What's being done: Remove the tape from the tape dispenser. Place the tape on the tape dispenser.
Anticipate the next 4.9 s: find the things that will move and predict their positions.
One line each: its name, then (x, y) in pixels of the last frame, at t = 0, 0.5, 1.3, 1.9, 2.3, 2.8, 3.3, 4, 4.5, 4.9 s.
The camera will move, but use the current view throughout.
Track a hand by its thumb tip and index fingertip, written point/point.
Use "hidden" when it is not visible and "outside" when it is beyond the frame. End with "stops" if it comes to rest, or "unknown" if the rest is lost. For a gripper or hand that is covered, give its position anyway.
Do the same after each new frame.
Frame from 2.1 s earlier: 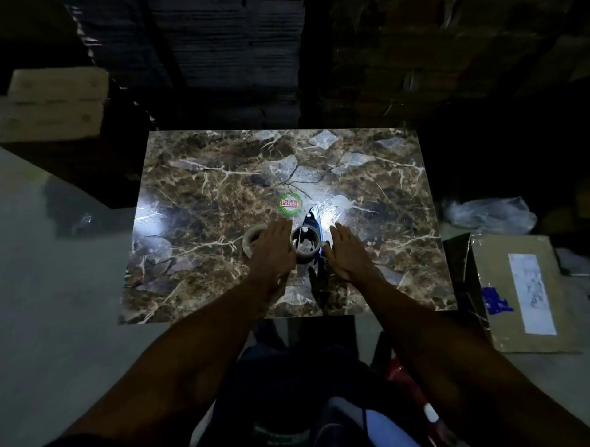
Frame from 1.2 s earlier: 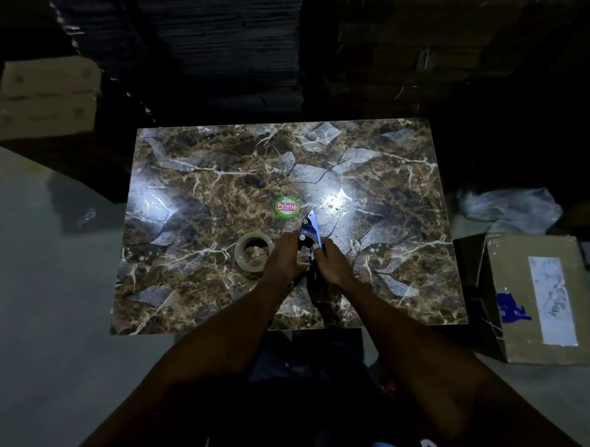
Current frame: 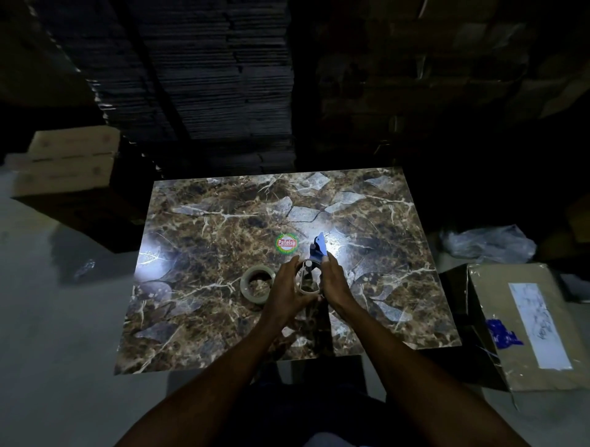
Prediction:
blue tape dispenser: (318, 262) (319, 265) (321, 267) (325, 260) (324, 257) (324, 260) (330, 272) (328, 289) (331, 299) (332, 300)
thin, nearly empty tape roll: (308, 278) (305, 281) (302, 285) (304, 278) (305, 275) (301, 271) (254, 273) (212, 312) (215, 315) (219, 311)
left hand: (322, 291)/(303, 257) (307, 299)/(299, 260) (298, 303)/(301, 260) (305, 297)/(296, 253) (306, 294)/(296, 249) (305, 289)/(292, 247) (265, 286)/(250, 255) (227, 321)/(221, 292) (233, 333)/(230, 307) (236, 311)/(226, 301)
right hand: (323, 254)/(321, 250) (327, 260)/(318, 251) (329, 267)/(322, 255) (332, 260)/(329, 252) (328, 255)/(327, 248) (327, 257)/(324, 252) (340, 266)/(339, 261) (339, 287)/(341, 281) (340, 300)/(345, 293) (340, 300)/(346, 294)

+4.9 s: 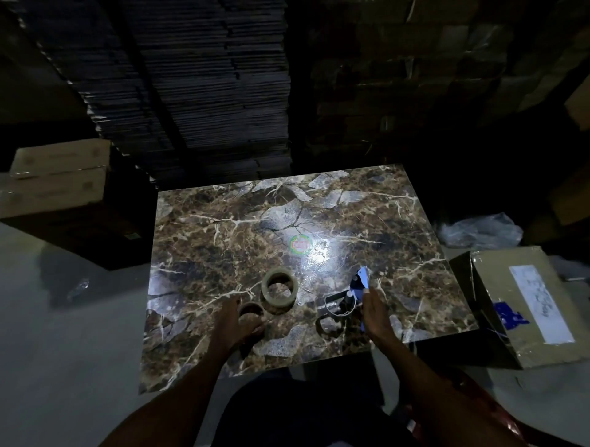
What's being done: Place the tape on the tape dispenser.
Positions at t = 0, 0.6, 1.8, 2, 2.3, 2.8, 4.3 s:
blue tape dispenser: (353, 296) (358, 299) (355, 282) (353, 275) (350, 265) (349, 256) (350, 257)
thick clear tape roll: (278, 288) (280, 287) (289, 277) (296, 270) (312, 258) (332, 261) (334, 271)
left hand: (263, 315)/(249, 306) (294, 304)/(273, 277) (304, 294)/(286, 263) (313, 286)/(288, 255) (328, 275)/(303, 241) (349, 276)/(327, 244) (357, 287)/(323, 259)
right hand: (365, 295)/(367, 289) (369, 295)/(367, 291) (367, 269)/(365, 271) (365, 266)/(364, 262) (362, 257)/(358, 255) (359, 247)/(353, 243) (359, 257)/(358, 245)

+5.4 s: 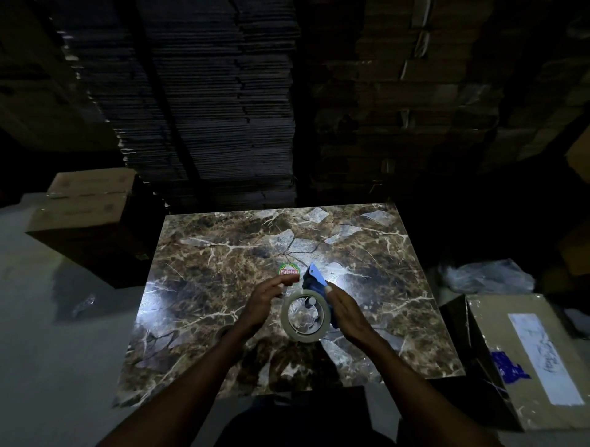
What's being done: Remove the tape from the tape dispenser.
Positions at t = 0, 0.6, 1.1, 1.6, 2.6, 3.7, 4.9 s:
blue tape dispenser: (319, 297) (320, 299) (316, 300) (316, 302) (313, 316) (305, 337) (305, 330)
thick clear tape roll: (305, 316) (306, 318) (303, 320) (300, 322) (297, 338) (294, 365) (299, 358)
left hand: (285, 286)/(297, 278) (285, 296)/(294, 293) (285, 297)/(290, 298) (268, 286)/(274, 289) (274, 283)/(284, 283) (279, 290)/(287, 292) (291, 295)/(299, 301)
right hand: (327, 289)/(313, 286) (326, 290)/(312, 288) (322, 291)/(309, 288) (325, 295)/(311, 301) (323, 312)/(307, 303) (312, 332)/(302, 313) (310, 325)/(301, 305)

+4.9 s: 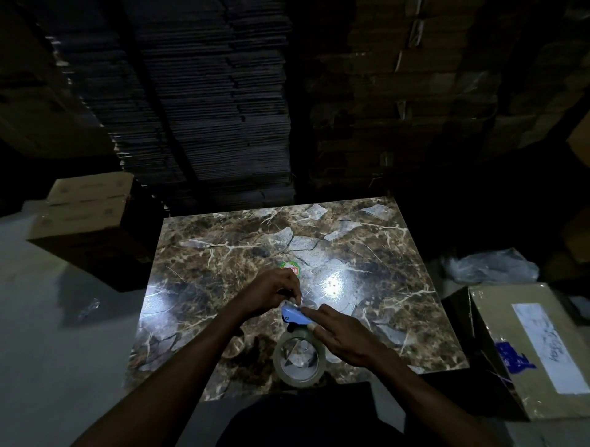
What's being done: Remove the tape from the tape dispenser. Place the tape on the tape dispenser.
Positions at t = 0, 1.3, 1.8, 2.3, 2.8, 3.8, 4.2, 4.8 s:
blue tape dispenser: (305, 329) (313, 332) (315, 317) (316, 313) (326, 291) (334, 268) (336, 262) (336, 261)
thick clear tape roll: (300, 358) (309, 359) (311, 342) (308, 338) (310, 309) (314, 281) (319, 279) (322, 277)
left hand: (290, 295)/(298, 300) (298, 306)/(308, 285) (298, 275)/(301, 289) (303, 272)/(308, 291) (285, 260)/(292, 255) (297, 276)/(297, 268) (301, 279)/(300, 269) (306, 278)/(304, 267)
right hand: (310, 324)/(300, 304) (316, 325)/(310, 307) (320, 312)/(315, 295) (320, 306)/(315, 294) (337, 284)/(327, 279) (345, 262)/(332, 278) (350, 256)/(340, 263) (347, 251)/(337, 255)

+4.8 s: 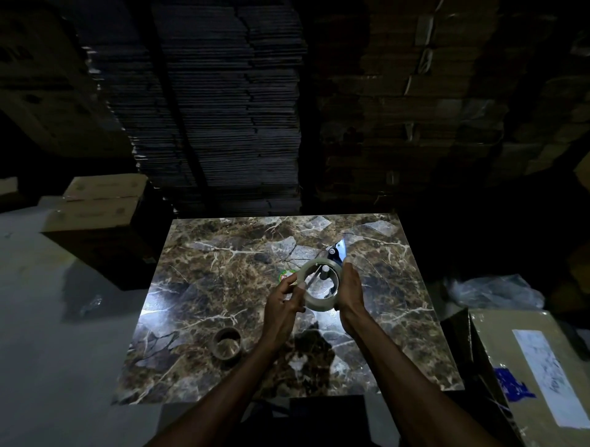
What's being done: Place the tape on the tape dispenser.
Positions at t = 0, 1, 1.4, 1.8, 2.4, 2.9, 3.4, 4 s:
blue tape dispenser: (335, 269) (328, 268) (324, 267) (320, 276) (317, 305) (318, 322) stops
thick clear tape roll: (320, 284) (313, 281) (309, 279) (306, 287) (307, 317) (308, 332) stops
left hand: (304, 283)/(303, 272) (296, 278)/(298, 266) (294, 275)/(296, 266) (294, 282)/(294, 278) (293, 327)/(295, 324) (295, 341)/(304, 337) (297, 335)/(301, 334) (293, 332)/(298, 329)
right hand: (346, 260)/(336, 264) (337, 264)/(323, 277) (329, 267)/(320, 265) (324, 276)/(320, 271) (326, 305)/(322, 299) (323, 326)/(320, 318) (318, 334)/(318, 322) (316, 336)/(316, 330)

